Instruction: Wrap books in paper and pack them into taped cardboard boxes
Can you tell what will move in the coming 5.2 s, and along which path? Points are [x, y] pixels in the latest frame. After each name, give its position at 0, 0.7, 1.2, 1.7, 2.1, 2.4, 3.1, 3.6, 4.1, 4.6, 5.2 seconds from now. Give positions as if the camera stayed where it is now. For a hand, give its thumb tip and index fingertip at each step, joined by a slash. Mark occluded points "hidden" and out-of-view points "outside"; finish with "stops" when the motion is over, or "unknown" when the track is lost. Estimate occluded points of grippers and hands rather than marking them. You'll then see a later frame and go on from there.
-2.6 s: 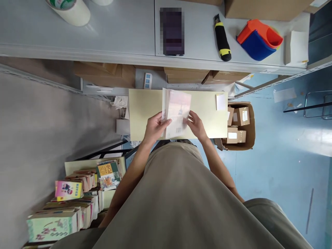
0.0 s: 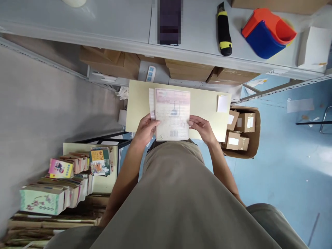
pink book in translucent wrapping: [171, 114] [163, 115] [141, 104] [143, 99] stops
left hand: [161, 121]/[162, 114] [154, 123]/[155, 113] [135, 110]/[135, 99] [137, 103]/[137, 96] [115, 102]/[121, 99] [84, 125]/[97, 129] outside outside outside outside outside
right hand: [189, 122]/[186, 117] [177, 121]/[178, 118] [145, 109]/[148, 110] unknown

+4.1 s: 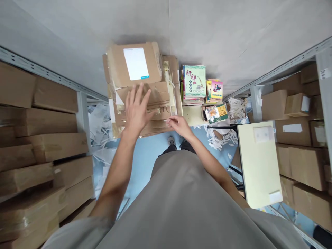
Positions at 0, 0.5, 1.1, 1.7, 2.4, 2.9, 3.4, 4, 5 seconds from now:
small cardboard box with white labels: hidden hidden hidden [161, 115] [170, 93] [217, 113] [250, 156] [285, 179] [286, 166]
bunch of flattened cardboard boxes: [137, 73] [137, 73] [137, 73] [138, 76] [114, 55] [128, 89] [121, 73] [121, 73] hidden
left hand: [161, 111]/[153, 94] [159, 111]/[156, 92] [148, 104]/[149, 90] [156, 105]/[158, 86] [123, 89]/[116, 69] [159, 116]/[156, 100] [247, 135]/[241, 125] [292, 165]/[280, 156] [281, 155]/[283, 153]
right hand: [164, 119]/[166, 123] [164, 117]/[165, 122] [165, 116]/[166, 120] [173, 110]/[177, 113] [187, 108]/[189, 105] [241, 133]/[241, 130] [272, 176]/[265, 171] [294, 200]/[287, 197] [290, 182]/[286, 181]

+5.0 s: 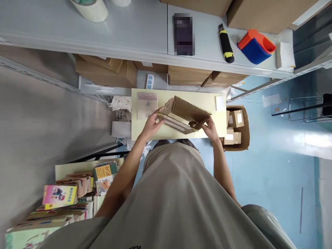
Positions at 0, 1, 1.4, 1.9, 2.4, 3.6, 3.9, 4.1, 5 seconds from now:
left hand: [167, 120]/[167, 111] [174, 115]/[169, 114] [175, 115]/[169, 114] [176, 111]/[170, 112] [174, 125]/[169, 113] [173, 118]/[172, 114] stops
right hand: [199, 123]/[200, 115] [204, 113]/[201, 105] [203, 113]/[199, 106] [202, 112]/[200, 109] [202, 125]/[202, 118] [202, 116]/[199, 115] [203, 115]/[200, 114] stops

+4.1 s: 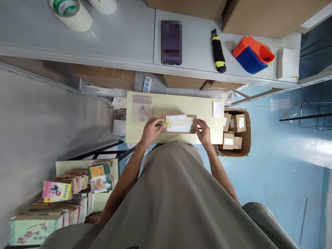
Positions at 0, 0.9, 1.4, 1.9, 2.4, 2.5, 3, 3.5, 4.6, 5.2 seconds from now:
orange and blue tape dispenser: [253, 55] [253, 55] [253, 55] [250, 54] [220, 99] [208, 110] [181, 123] [167, 137] [167, 131] [164, 126]
left hand: [164, 125]/[164, 121] [164, 123]/[164, 119] [188, 105]/[189, 102] [242, 77]/[247, 73] [207, 117]/[205, 114] [199, 123]/[196, 121] [173, 131]/[175, 129] [150, 131]/[155, 133] [149, 123]/[153, 127] [162, 122]/[163, 124]
right hand: [194, 124]/[192, 122] [196, 124]/[193, 122] [220, 103]/[219, 95] [245, 58]/[247, 55] [215, 109]/[215, 100] [203, 119]/[203, 109] [177, 132]/[182, 123] [163, 148]/[173, 134] [161, 135]/[183, 136] [159, 128]/[175, 128]

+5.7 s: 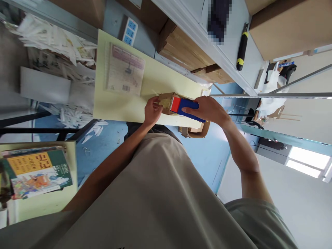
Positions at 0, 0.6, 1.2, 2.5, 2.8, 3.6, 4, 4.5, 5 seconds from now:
small cardboard box with white labels: [170, 104] [177, 110] [183, 109] [182, 104] [183, 103] [183, 100] [202, 99] stops
orange and blue tape dispenser: [186, 107] [185, 114] [189, 112] [215, 110] [208, 110] [200, 106] [216, 101] [259, 62] [251, 65]
left hand: [164, 105]/[160, 97] [177, 116]/[179, 98] [173, 115]/[175, 100] [164, 97]/[165, 103] [167, 95]/[167, 103] [165, 95]/[165, 100] [192, 87]/[181, 74] [258, 91]/[272, 80] [193, 97]/[189, 86]
right hand: [181, 110]/[194, 113] [181, 116]/[193, 117] [186, 114]/[194, 113] [213, 111]/[218, 114] [206, 111]/[209, 112] [199, 107]/[198, 107] [217, 104]/[216, 104] [253, 74]/[249, 69] [224, 89]/[224, 79]

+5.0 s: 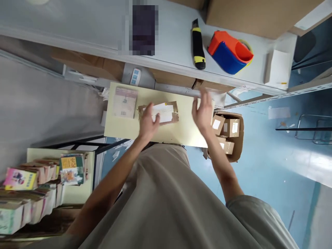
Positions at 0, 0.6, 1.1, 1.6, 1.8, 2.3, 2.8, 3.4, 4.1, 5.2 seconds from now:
small cardboard box with white labels: [160, 113] [157, 114] [160, 106] [165, 116] [165, 115] [163, 114] [164, 116] [163, 118] [164, 119] [166, 116]
left hand: [159, 112]/[156, 102] [143, 116]/[146, 115] [140, 123]/[143, 117] unknown
right hand: [193, 96]/[195, 84] [167, 113]/[173, 109] [177, 127]/[177, 125] [177, 132]/[177, 132] [180, 125]/[181, 123] [180, 122]/[182, 118] [179, 122]/[182, 121] [176, 119]/[182, 115] [181, 121]/[184, 115] [119, 110]/[125, 111]

